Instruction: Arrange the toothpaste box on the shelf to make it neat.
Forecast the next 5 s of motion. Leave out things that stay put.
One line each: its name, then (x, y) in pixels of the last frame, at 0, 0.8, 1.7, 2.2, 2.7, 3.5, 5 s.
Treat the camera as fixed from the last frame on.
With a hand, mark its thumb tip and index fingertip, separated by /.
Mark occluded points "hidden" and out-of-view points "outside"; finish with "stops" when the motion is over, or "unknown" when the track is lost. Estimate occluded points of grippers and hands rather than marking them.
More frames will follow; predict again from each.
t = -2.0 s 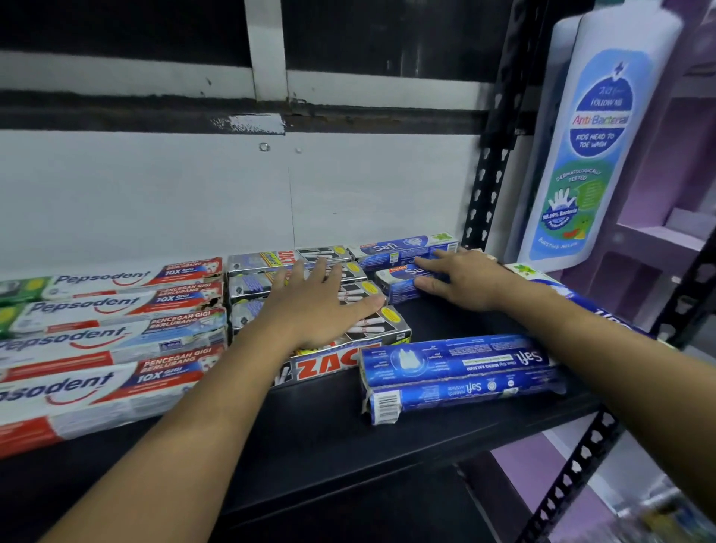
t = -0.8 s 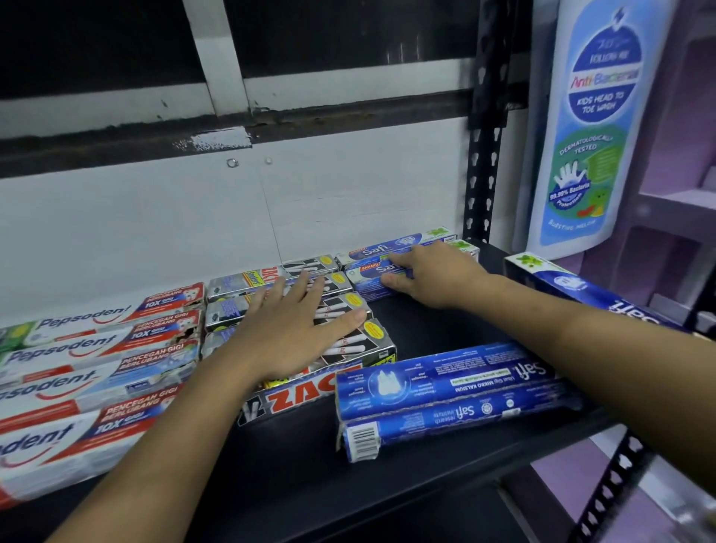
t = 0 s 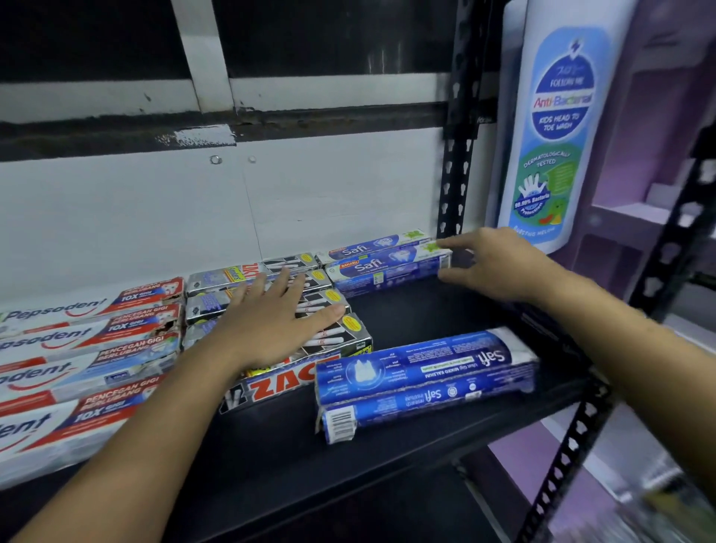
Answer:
blue Safi toothpaste box: (537, 317) (571, 318) (548, 348) (490, 332) (467, 312) (422, 291) (409, 288)
blue Safi toothpaste box: (425, 378) (425, 378) (393, 404) (392, 405) (381, 409) stops
left hand: (340, 308)/(306, 268) (356, 301)/(330, 273) (335, 486)/(357, 436) (333, 423)/(351, 402) (323, 323)/(302, 283) (325, 330)/(310, 294) (324, 320)/(307, 298)
right hand: (440, 270)/(437, 240) (559, 319)/(544, 288) (520, 373)/(536, 327) (497, 347)/(477, 329) (442, 326)/(436, 283) (395, 301)/(389, 267) (407, 298)/(420, 268)

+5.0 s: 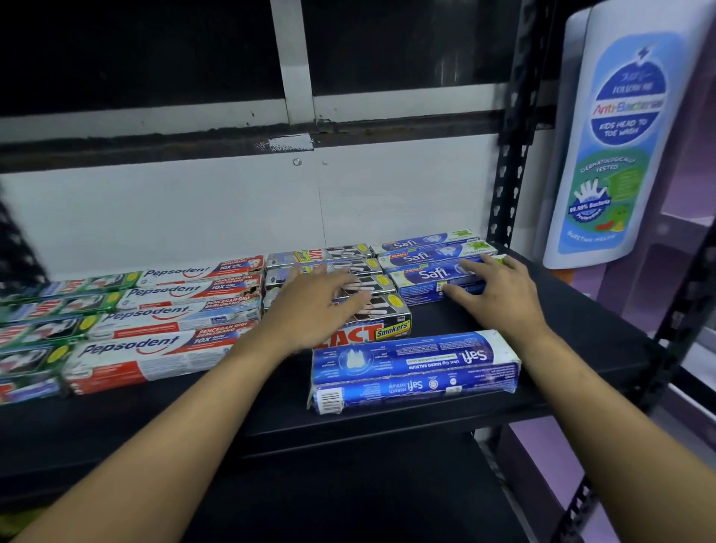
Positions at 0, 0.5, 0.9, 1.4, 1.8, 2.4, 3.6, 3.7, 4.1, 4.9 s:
blue Safi toothpaste box: (414, 369) (414, 368) (433, 377) (439, 357) (461, 356) (533, 346) (530, 338) (531, 338) (525, 331) (524, 309)
left hand: (372, 292)/(360, 276) (364, 409)/(365, 358) (368, 403)/(371, 362) (377, 379)/(377, 331) (413, 377)/(403, 359) (513, 419)/(505, 355) (363, 333)/(356, 304) (363, 334)/(356, 305) (363, 334)/(357, 301) (361, 331)/(354, 298)
right hand: (447, 286)/(463, 261) (491, 298)/(480, 284) (502, 387)/(487, 334) (501, 320)/(509, 297) (450, 398)/(450, 343) (560, 370)/(558, 366) (565, 407)/(589, 368) (569, 407)/(593, 366) (589, 389)/(592, 355) (607, 349)/(588, 319)

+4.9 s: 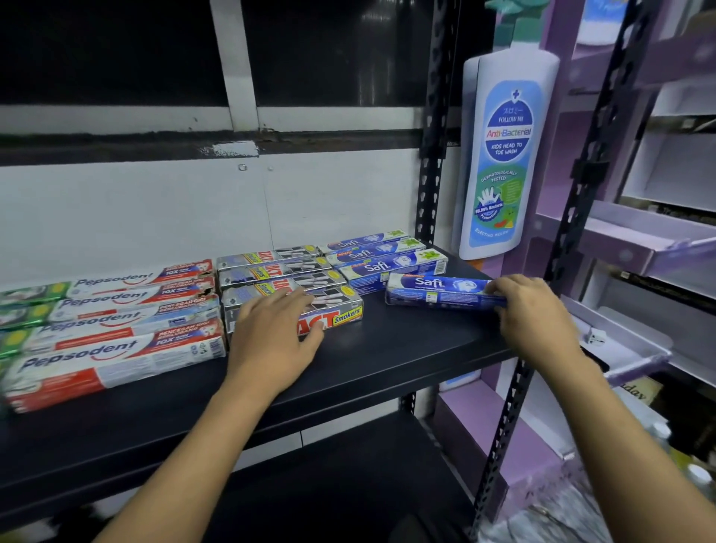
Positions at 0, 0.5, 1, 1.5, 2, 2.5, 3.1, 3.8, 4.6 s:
blue Safi toothpaste box: (447, 291) (428, 282) (415, 281) (415, 283) (413, 283) (415, 284) (409, 284) (404, 285) (402, 285)
left hand: (321, 317)/(312, 289) (320, 316)/(309, 291) (312, 309)/(308, 291) (313, 309)/(309, 295) (313, 316)/(305, 295) (314, 315)/(305, 290) (331, 295)/(319, 275) (355, 272)/(352, 245) (357, 261)/(356, 244)
right hand: (506, 312)/(493, 292) (420, 293)/(422, 266) (401, 294)/(406, 265) (392, 302)/(400, 273) (395, 298)/(390, 269) (397, 295)/(396, 270) (426, 254)/(432, 245) (432, 258)/(435, 249) (433, 258)/(437, 252)

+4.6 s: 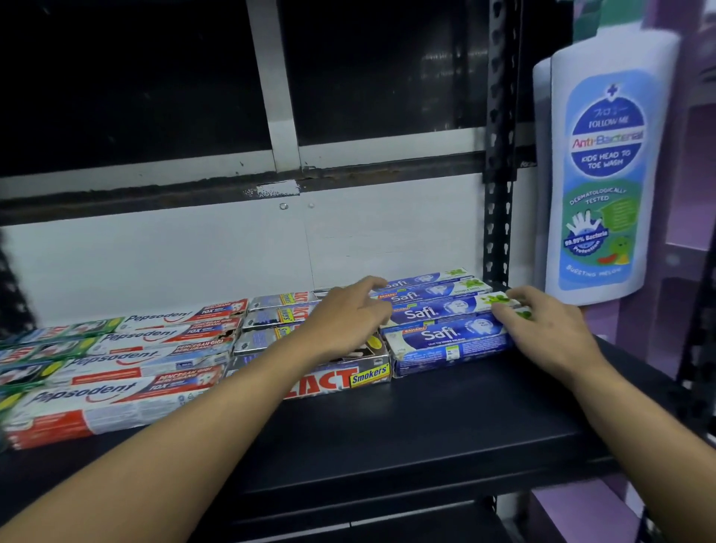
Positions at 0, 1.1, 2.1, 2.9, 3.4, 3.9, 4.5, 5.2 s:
blue Safi toothpaste box: (456, 337) (455, 340) (484, 330) stops
left hand: (387, 304)/(392, 284) (372, 290)/(377, 291) (166, 387)/(175, 353) (172, 393)/(181, 364) (157, 407)/(182, 364) (137, 392)/(152, 354) (142, 400)/(137, 355) (141, 401)/(136, 358)
right hand: (497, 303)/(505, 296) (506, 301)/(494, 302) (280, 359)/(289, 326) (270, 384)/(282, 343) (269, 384)/(284, 346) (228, 381)/(257, 337) (153, 380)/(202, 301) (219, 342)/(260, 321)

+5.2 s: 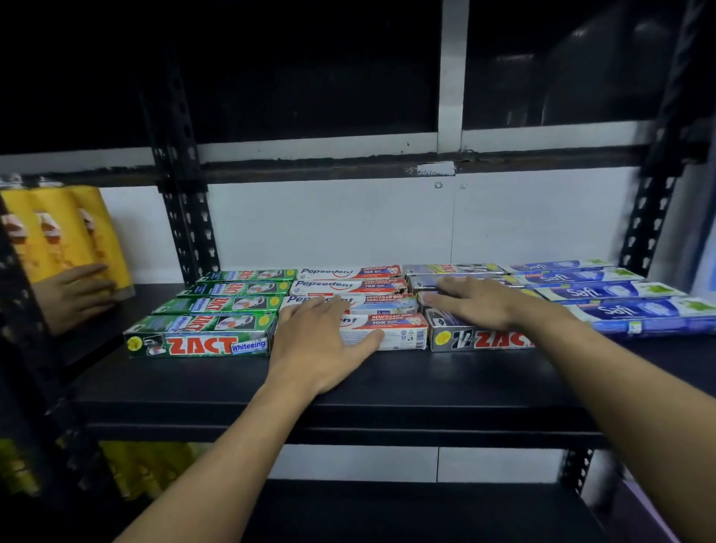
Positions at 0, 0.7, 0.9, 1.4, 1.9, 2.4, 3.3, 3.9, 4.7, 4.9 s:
left hand: (381, 331)/(349, 300) (380, 328)/(347, 298) (380, 329)/(349, 298) (279, 291)/(270, 276) (184, 288)/(167, 284) (181, 305)/(168, 288) (174, 305)/(166, 293) stops
right hand: (427, 294)/(437, 283) (426, 301)/(449, 304) (425, 300)/(438, 285) (337, 331)/(345, 298) (252, 329)/(266, 298) (272, 344)/(273, 306) (259, 335)/(273, 306) (259, 318)/(277, 271) (273, 302)/(281, 259) (291, 291)/(286, 261)

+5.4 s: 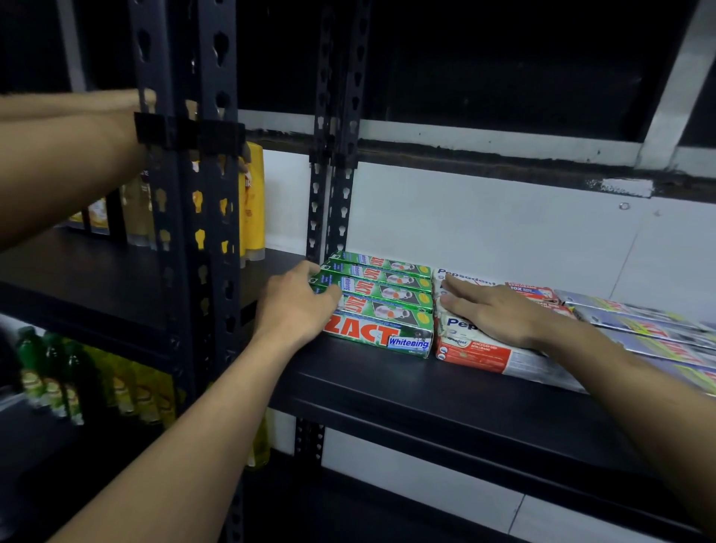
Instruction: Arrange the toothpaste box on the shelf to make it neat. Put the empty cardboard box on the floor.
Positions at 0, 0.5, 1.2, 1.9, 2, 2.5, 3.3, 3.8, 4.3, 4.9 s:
left hand: (334, 278)/(322, 267) (335, 279)/(320, 264) (342, 281)/(329, 275) (346, 279)/(347, 267) (350, 285)/(350, 282) (359, 284)/(354, 282) outside outside outside outside
right hand: (444, 293)/(445, 275) (439, 286)/(444, 274) (393, 292)/(400, 272) (383, 330)/(392, 292) (386, 332)/(394, 293) (400, 325)/(406, 299) outside outside outside outside

